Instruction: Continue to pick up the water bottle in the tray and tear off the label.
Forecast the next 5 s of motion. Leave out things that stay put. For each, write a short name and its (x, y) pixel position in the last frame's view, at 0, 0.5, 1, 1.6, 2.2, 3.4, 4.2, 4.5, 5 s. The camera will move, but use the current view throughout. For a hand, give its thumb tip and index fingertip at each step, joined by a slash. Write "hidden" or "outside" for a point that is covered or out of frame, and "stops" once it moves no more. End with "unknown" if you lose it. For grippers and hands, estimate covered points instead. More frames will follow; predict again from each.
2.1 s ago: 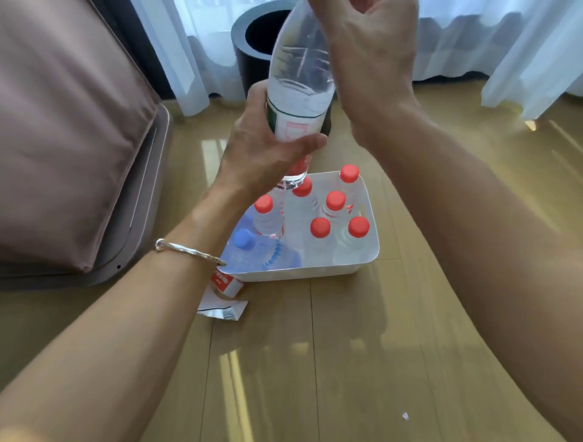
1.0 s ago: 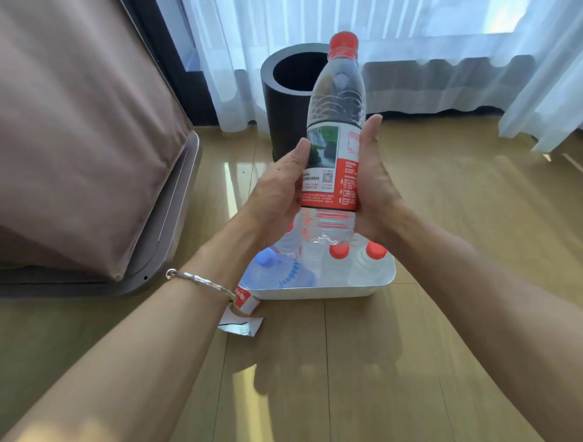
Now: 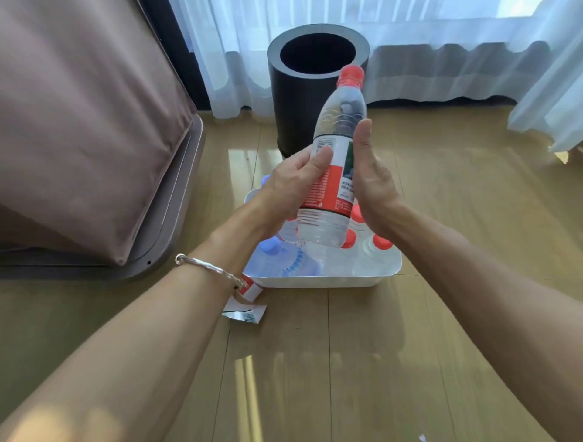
ribbed clear water bottle with red cap: (334, 159) (322, 143) (330, 141) (332, 140) (326, 150) (309, 155) (306, 158) (320, 152) (319, 164)
red and white label with green mountain logo: (329, 178) (316, 167) (322, 172) (323, 172) (324, 186) (317, 194) (317, 195) (330, 183) (317, 199)
left hand: (327, 148)/(341, 159) (301, 134)/(302, 122) (311, 138)/(310, 120) (316, 143)/(307, 118) (326, 156)/(326, 134) (321, 166)/(315, 150) (301, 171)/(308, 155) (329, 153)/(316, 136) (319, 168)/(326, 148)
right hand: (355, 122)/(318, 147) (336, 141)/(318, 147) (334, 139)/(329, 148) (347, 140)/(332, 153) (348, 147)/(324, 158) (326, 149)/(309, 134) (319, 150)/(309, 138) (336, 132)/(314, 149) (326, 158)/(318, 156)

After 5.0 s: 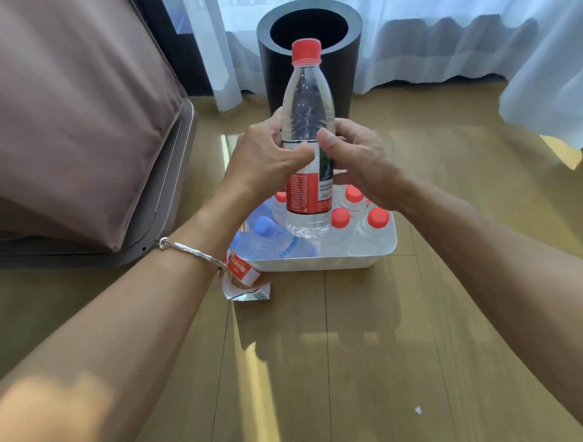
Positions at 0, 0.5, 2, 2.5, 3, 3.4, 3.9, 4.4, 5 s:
ribbed clear water bottle with red cap: (309, 141) (306, 143) (327, 138) (319, 143) stops
left hand: (309, 145)/(316, 124) (301, 143)/(309, 117) (323, 146)/(298, 157) (298, 151)/(292, 166) (314, 143)/(297, 154) (303, 147)/(295, 151) (298, 151)/(291, 158) (304, 148)/(297, 154) (295, 144)/(295, 151)
right hand: (317, 134)/(309, 133) (312, 137)/(309, 130) (314, 96)/(335, 112) (301, 109)/(326, 120) (306, 101)/(333, 115) stops

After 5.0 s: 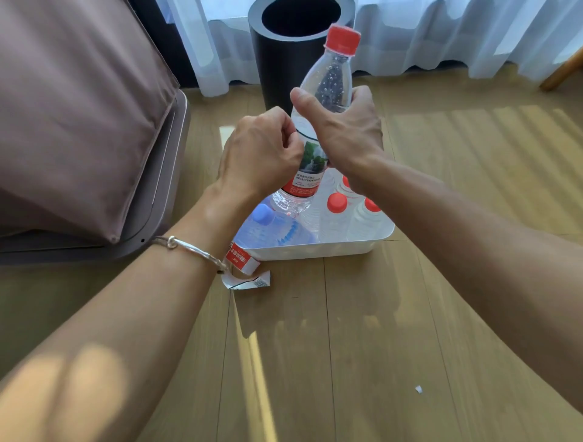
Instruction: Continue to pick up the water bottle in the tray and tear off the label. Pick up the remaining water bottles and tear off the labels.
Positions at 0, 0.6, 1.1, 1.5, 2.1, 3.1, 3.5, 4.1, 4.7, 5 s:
ribbed clear water bottle with red cap: (316, 123) (318, 124) (320, 118) (318, 121) (329, 109) (322, 107) (322, 108) (290, 135) stops
red and white label with green mountain logo: (307, 167) (308, 168) (309, 161) (310, 164) (315, 151) (312, 151) (310, 151) (293, 137) stops
left hand: (290, 128)/(290, 135) (292, 128)/(289, 137) (303, 116)/(292, 138) (289, 123)/(284, 142) (302, 126)/(293, 154) (271, 132)/(264, 146) (271, 134)/(266, 148) (251, 148)/(256, 163) (250, 144)/(254, 148) (272, 125)/(282, 117)
right hand: (296, 86)/(329, 98) (296, 86)/(328, 99) (301, 76)/(329, 90) (298, 84)/(328, 94) (310, 66)/(336, 79) (299, 63)/(324, 75) (301, 67)/(321, 89) (347, 110)/(340, 127) (344, 127)/(333, 134) (279, 123)/(280, 123)

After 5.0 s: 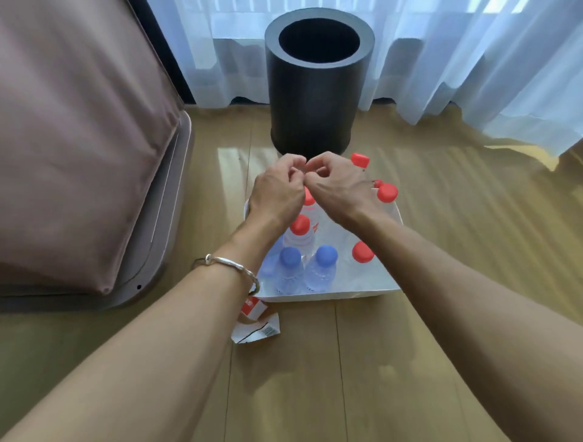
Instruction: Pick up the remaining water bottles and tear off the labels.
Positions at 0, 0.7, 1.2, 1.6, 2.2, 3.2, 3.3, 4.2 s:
ribbed clear water bottle with red cap: (310, 174) (310, 174) (310, 174) (302, 182) (264, 52) (357, 165) (356, 180) (377, 163)
red and white label with green mountain logo: (311, 176) (311, 176) (311, 176) (310, 184) (260, 69) (353, 197) (354, 206) (352, 177)
left hand: (295, 167)/(304, 158) (275, 108)/(283, 101) (258, 144)/(263, 141) (221, 163)/(226, 159) (260, 107)/(277, 143) (348, 132)/(373, 163) (331, 142)/(362, 165) (320, 169)/(316, 183)
right hand: (305, 167)/(303, 165) (289, 131)/(290, 134) (303, 188)/(309, 182) (297, 207)/(299, 203) (262, 64)/(292, 42) (356, 148)/(334, 157) (336, 156)/(331, 164) (344, 127)/(358, 135)

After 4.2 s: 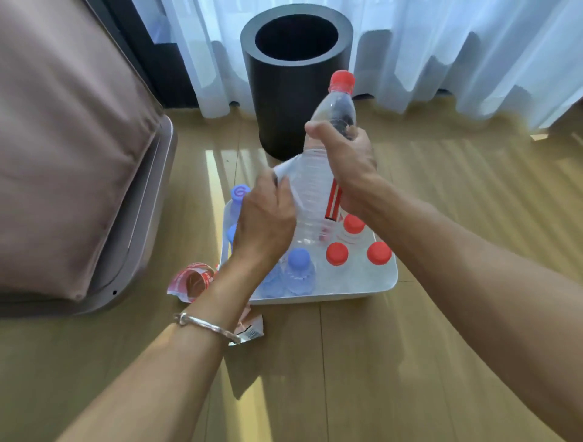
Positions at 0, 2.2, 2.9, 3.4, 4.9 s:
ribbed clear water bottle with red cap: (326, 162) (308, 165) (310, 145) (292, 157) (301, 203)
red and white label with green mountain logo: (296, 178) (320, 184) (258, 160) (254, 176) (184, 266)
left hand: (283, 169)/(282, 184) (277, 157)/(316, 174) (219, 146)/(263, 143) (212, 153)/(254, 154) (204, 264)/(197, 258)
right hand: (310, 125)/(329, 132) (297, 120)/(308, 147) (316, 121)/(293, 140) (272, 119)/(255, 145) (275, 195)/(291, 167)

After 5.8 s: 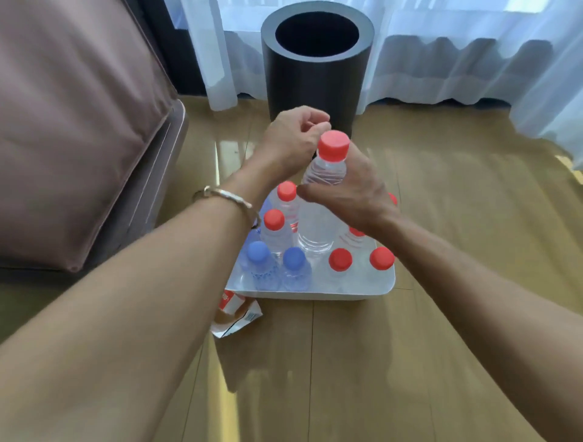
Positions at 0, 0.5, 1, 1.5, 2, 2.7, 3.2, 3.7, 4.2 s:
ribbed clear water bottle with red cap: (322, 196) (328, 209) (355, 218) (319, 232) (311, 230) stops
red-capped water bottle with narrow red label: (289, 209) (289, 209) (289, 209) (289, 209) (288, 205) (240, 141) (240, 154) (240, 153) (235, 162)
unlabeled clear water bottle with red cap: (351, 188) (351, 188) (345, 191) (317, 192) (316, 196) stops
left hand: (325, 126)/(329, 123) (358, 166)/(358, 143) (356, 180)/(371, 162) (331, 178)/(344, 160) (283, 185)/(278, 171) (228, 54)/(244, 59) (256, 85)/(280, 123) (242, 139)/(261, 145) (252, 139)/(263, 155)
right hand: (298, 183)/(313, 158) (306, 203)/(322, 183) (330, 212)/(347, 187) (307, 215)/(317, 208) (322, 157)/(332, 185) (272, 153)/(277, 123) (270, 140)/(249, 154) (271, 135)/(253, 147) (266, 151)/(260, 132)

